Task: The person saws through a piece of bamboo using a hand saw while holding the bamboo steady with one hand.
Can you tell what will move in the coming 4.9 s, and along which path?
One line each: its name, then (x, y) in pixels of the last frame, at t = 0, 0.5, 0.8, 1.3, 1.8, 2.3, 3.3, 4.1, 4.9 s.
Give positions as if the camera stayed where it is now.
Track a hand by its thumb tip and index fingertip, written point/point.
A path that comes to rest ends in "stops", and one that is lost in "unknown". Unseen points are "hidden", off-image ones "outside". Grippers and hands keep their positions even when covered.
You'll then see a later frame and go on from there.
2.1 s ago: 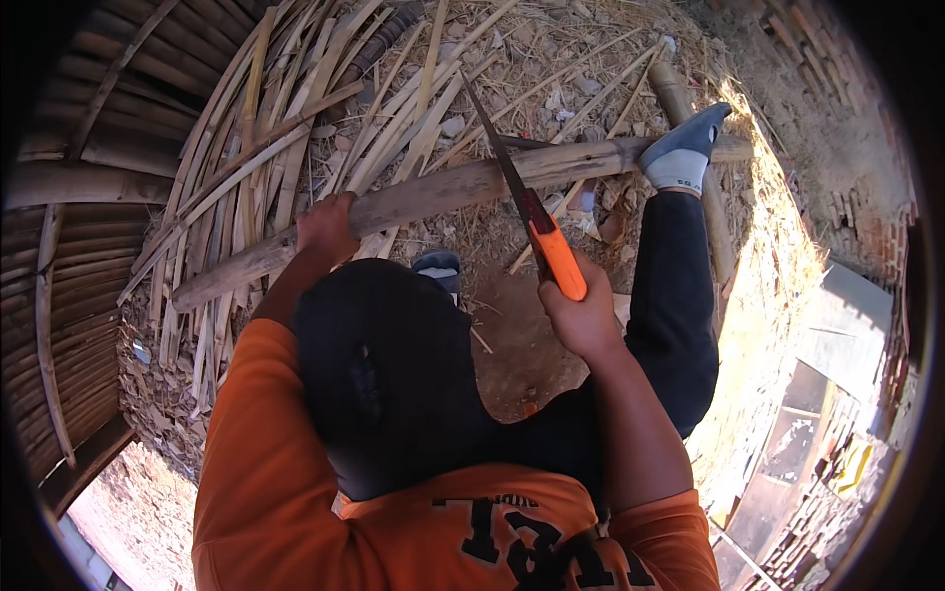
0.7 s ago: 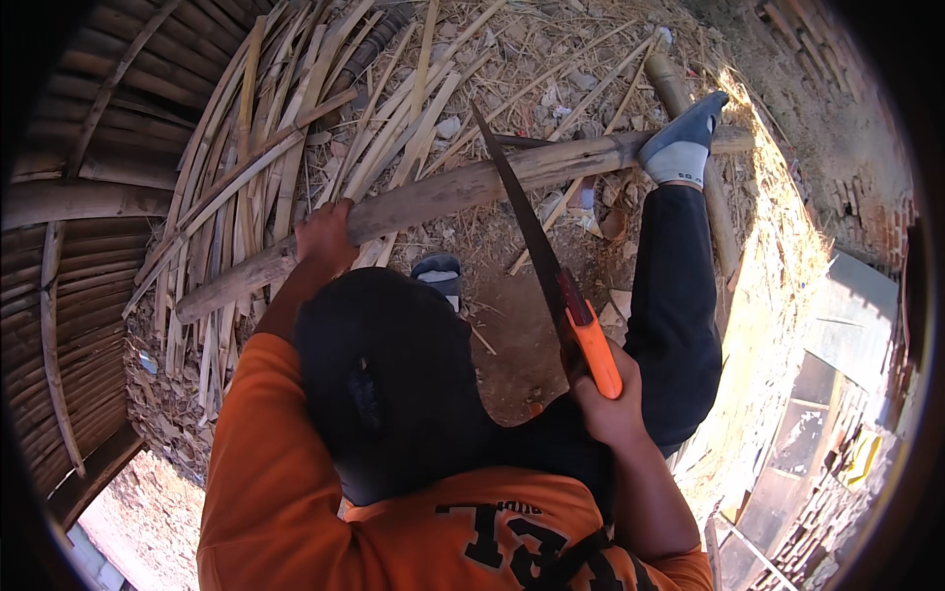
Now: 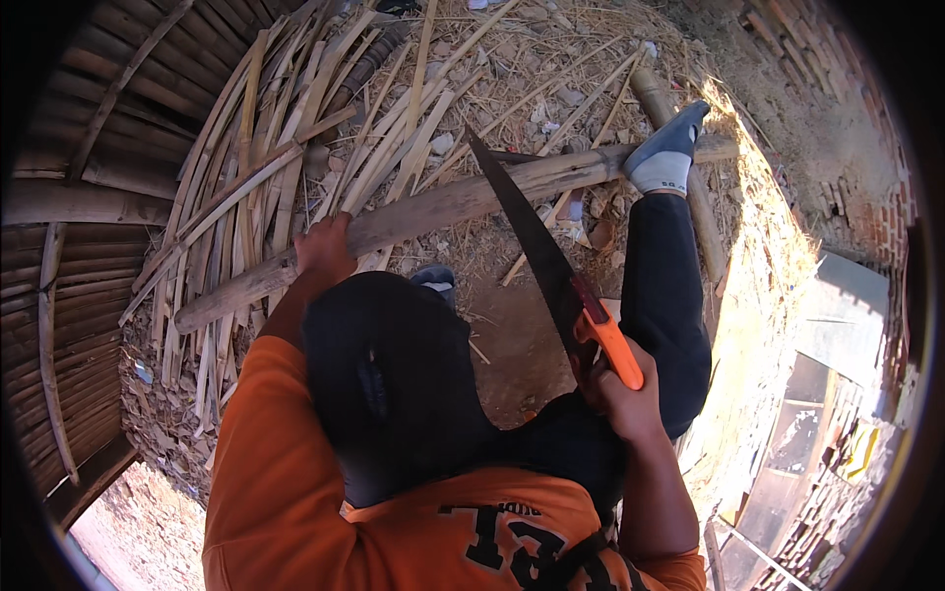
hand saw with orange handle: (564, 293) (571, 321) (574, 312) (588, 325) (536, 287) (536, 244) (529, 236) (533, 242) (566, 306)
right hand: (597, 371)/(588, 357) (592, 423)/(601, 398) (611, 405)/(612, 387) (624, 428)/(624, 404) (563, 401)/(568, 379) (563, 335)/(566, 321) (554, 322)/(552, 312) (558, 335)/(558, 323) (594, 393)/(589, 367)

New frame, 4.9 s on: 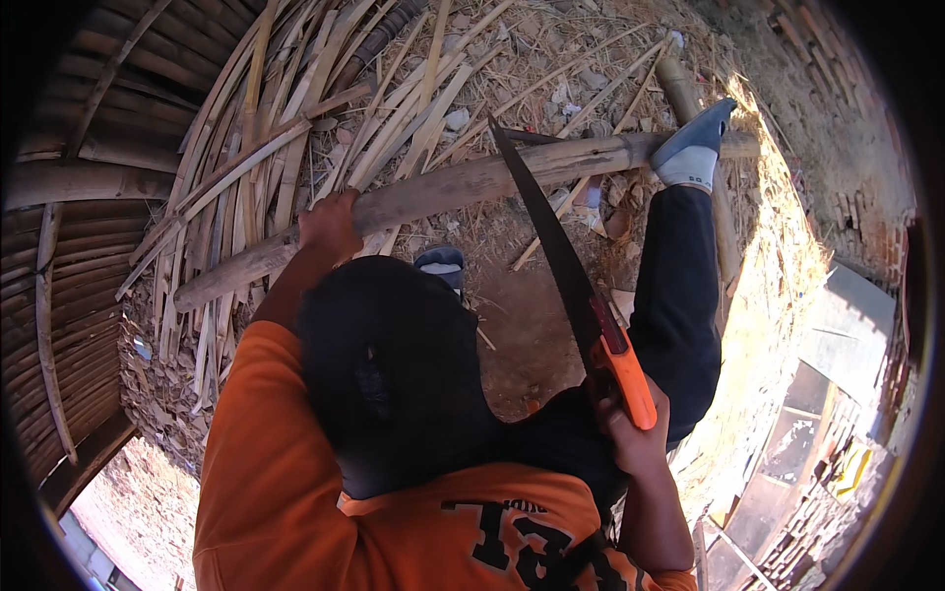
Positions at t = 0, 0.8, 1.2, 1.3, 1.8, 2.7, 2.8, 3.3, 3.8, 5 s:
hand saw with orange handle: (582, 304) (552, 236) (537, 240) (554, 253) (559, 263) (588, 308) (588, 308) (585, 296) (573, 304) (547, 247)
left hand: (354, 242)/(355, 196) (354, 241)/(357, 200) (356, 241)/(360, 198) (354, 241)/(358, 198) (354, 246)/(357, 203) (357, 238)/(372, 190) (357, 238)/(373, 189) (340, 246)/(350, 191) (357, 242)/(357, 192) (356, 236)/(361, 192)
right hand: (605, 397)/(601, 369) (570, 331)/(571, 319) (540, 342)/(545, 328) (565, 354)/(567, 341) (576, 362)/(579, 339) (614, 414)/(614, 393) (613, 413)/(613, 394) (608, 407)/(613, 399) (597, 411)/(602, 395) (572, 353)/(570, 331)

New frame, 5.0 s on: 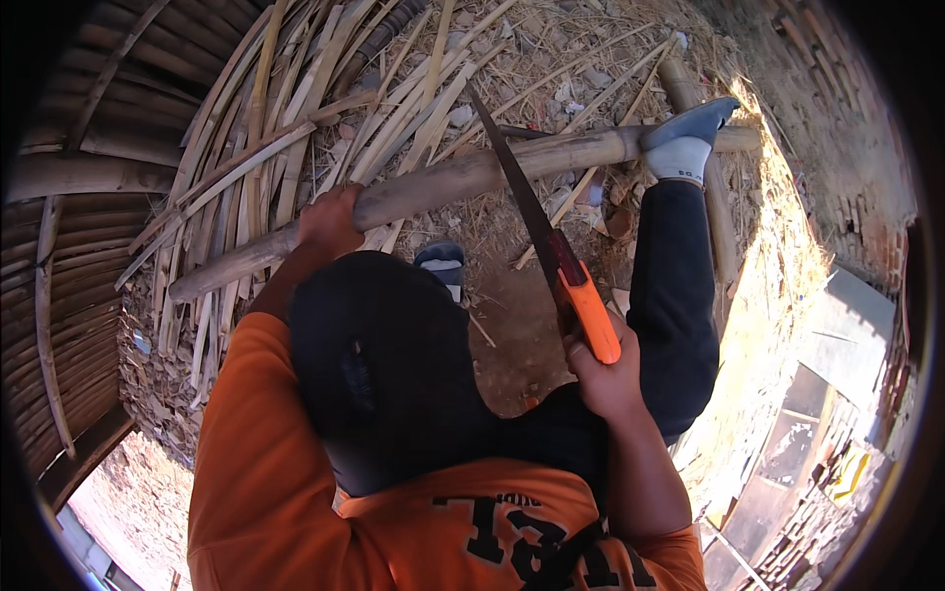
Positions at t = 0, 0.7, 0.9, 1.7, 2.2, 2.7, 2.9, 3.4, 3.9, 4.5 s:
hand saw with orange handle: (546, 244) (559, 272) (555, 254) (544, 234) (538, 221) (532, 198) (552, 283) (560, 292) (558, 295) (561, 279)
right hand: (570, 350)/(569, 328) (580, 375)/(578, 353) (580, 355)/(578, 337) (575, 344)/(573, 329) (561, 326)/(558, 307) (548, 289)/(550, 275) (562, 377)/(563, 350) (574, 375)/(573, 359) (570, 381)/(570, 356) (584, 365)/(582, 352)

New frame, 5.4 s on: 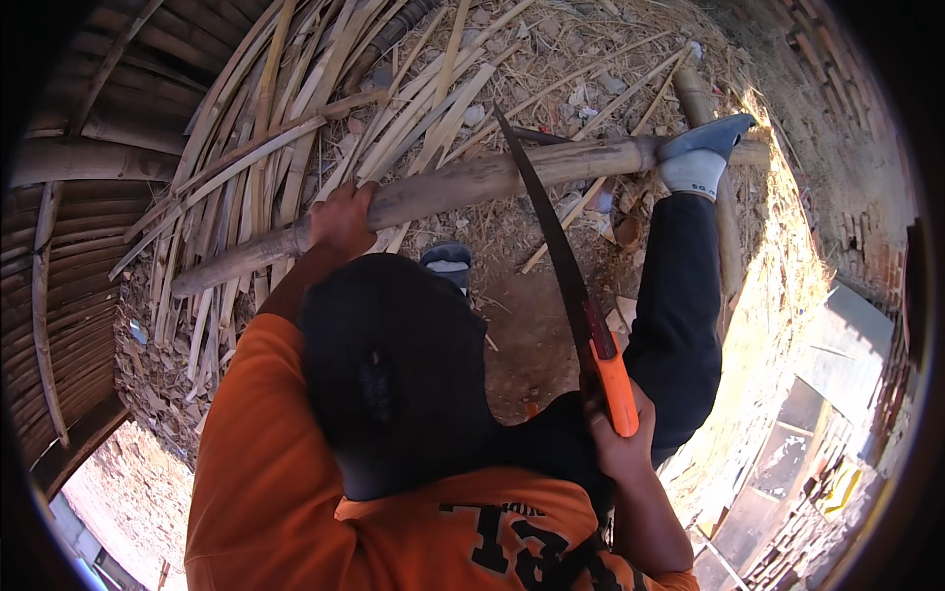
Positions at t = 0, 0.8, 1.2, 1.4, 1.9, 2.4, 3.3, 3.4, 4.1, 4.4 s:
hand saw with orange handle: (579, 307) (557, 241) (554, 219) (584, 314) (569, 229) (631, 315) (618, 346) (613, 342) (602, 316) (564, 245)
left hand: (364, 234)/(369, 184) (370, 237)/(375, 190) (370, 235)/(375, 188) (367, 236)/(372, 188) (373, 234)/(376, 187) (390, 235)/(380, 180) (376, 232)/(379, 183) stops
right hand: (585, 394)/(587, 381) (569, 348)/(571, 328) (574, 319)/(572, 309) (598, 403)/(595, 373) (595, 329)/(602, 321) (642, 449)/(655, 424) (633, 461)/(640, 443) (631, 459)/(638, 441) (623, 416)/(620, 396) (583, 357)/(583, 335)

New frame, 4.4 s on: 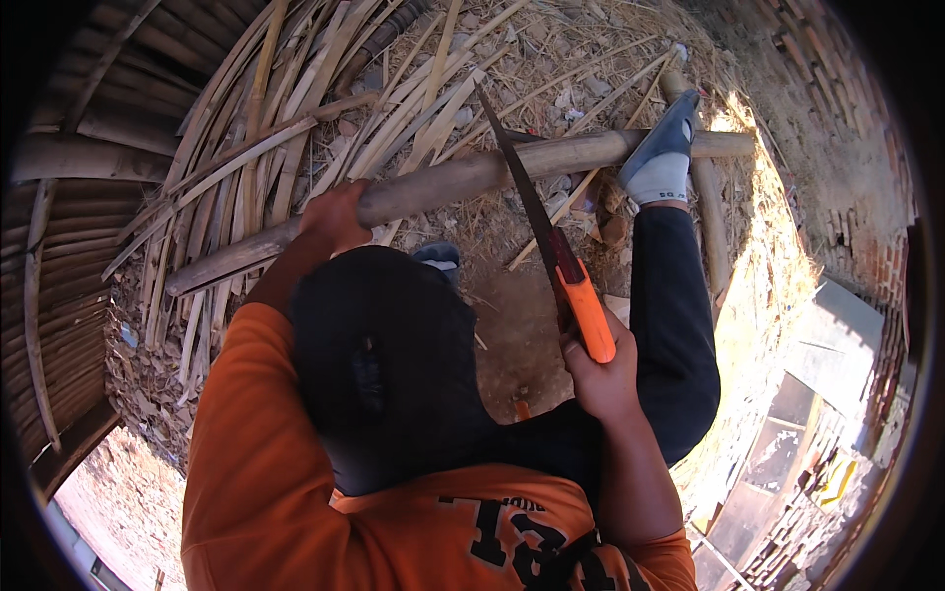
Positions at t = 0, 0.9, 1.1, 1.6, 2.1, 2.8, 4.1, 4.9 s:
hand saw with orange handle: (549, 242) (540, 203) (553, 248) (543, 249) (547, 254) (538, 190) (557, 274) (533, 189)
right hand: (571, 352)/(570, 330) (563, 293)/(563, 284) (572, 325)/(570, 317) (551, 339)/(551, 319) (555, 338)/(554, 319) (558, 278)/(559, 275) (562, 361)/(561, 336) (551, 283)/(552, 277)

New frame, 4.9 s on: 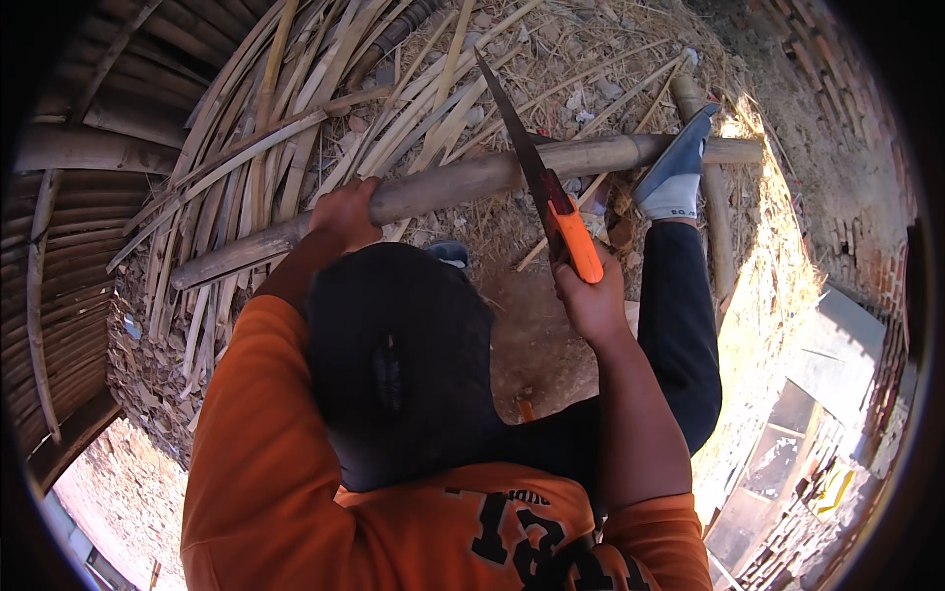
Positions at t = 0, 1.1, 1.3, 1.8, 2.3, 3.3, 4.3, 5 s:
hand saw with orange handle: (542, 189) (544, 207) (586, 298) (575, 285) (572, 289) (573, 282) (639, 316) (601, 305)
right hand: (558, 284)/(559, 277) (557, 305)/(560, 298) (596, 382)/(597, 376) (586, 373)/(583, 355) (580, 371)/(580, 362) (584, 369)/(582, 355) (642, 442)/(650, 419) (621, 410)/(625, 398)

